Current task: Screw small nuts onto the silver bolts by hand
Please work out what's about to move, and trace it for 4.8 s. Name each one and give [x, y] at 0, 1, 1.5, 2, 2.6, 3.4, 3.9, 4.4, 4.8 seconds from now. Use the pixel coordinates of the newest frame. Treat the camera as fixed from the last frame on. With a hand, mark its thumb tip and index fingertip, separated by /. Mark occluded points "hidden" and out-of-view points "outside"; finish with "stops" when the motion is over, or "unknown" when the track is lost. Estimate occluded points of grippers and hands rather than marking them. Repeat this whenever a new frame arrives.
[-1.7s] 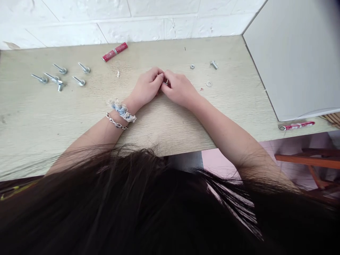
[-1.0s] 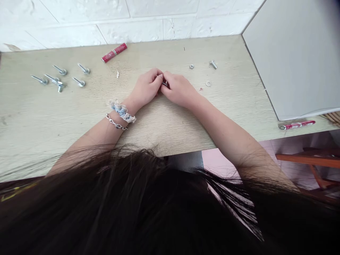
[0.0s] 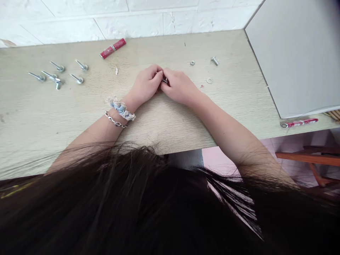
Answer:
silver bolt with nut: [165, 80] [165, 80] [165, 80] [164, 78] [162, 75] [163, 74] [162, 73] [164, 78] [165, 80]
right hand: [161, 82]/[160, 83] [162, 83]/[161, 84] [162, 82]/[160, 83] [161, 78]/[160, 83] [162, 79]/[160, 77] [160, 76]/[159, 76] [160, 75]/[160, 85] [161, 80]/[161, 81] [163, 82]/[162, 82]

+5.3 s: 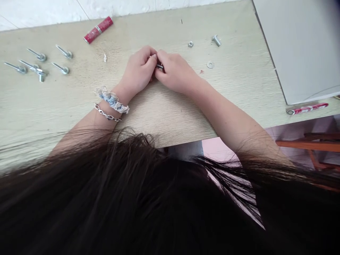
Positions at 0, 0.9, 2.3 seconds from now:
silver bolt with nut: [159, 67] [159, 65] [155, 58]
right hand: [158, 69]/[155, 70] [156, 65]/[155, 73] [154, 61]/[155, 68]

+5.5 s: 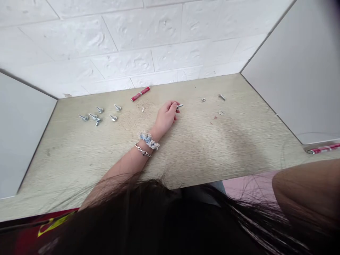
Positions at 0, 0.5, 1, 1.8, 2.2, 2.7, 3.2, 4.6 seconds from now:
silver bolt with nut: [180, 106] [179, 106] [178, 105] [181, 112] [180, 111] [179, 111] hidden [153, 103]
silver bolt: [222, 97] [222, 97] [222, 97] [222, 97] [222, 97] [222, 97] [222, 97] [181, 114]
left hand: [174, 103]/[180, 106] [174, 104]/[181, 106] [174, 102]/[180, 105] [176, 105]/[181, 112] [176, 106]/[182, 108] [174, 109]/[180, 104] [179, 112]/[184, 104] [182, 118]/[182, 113]

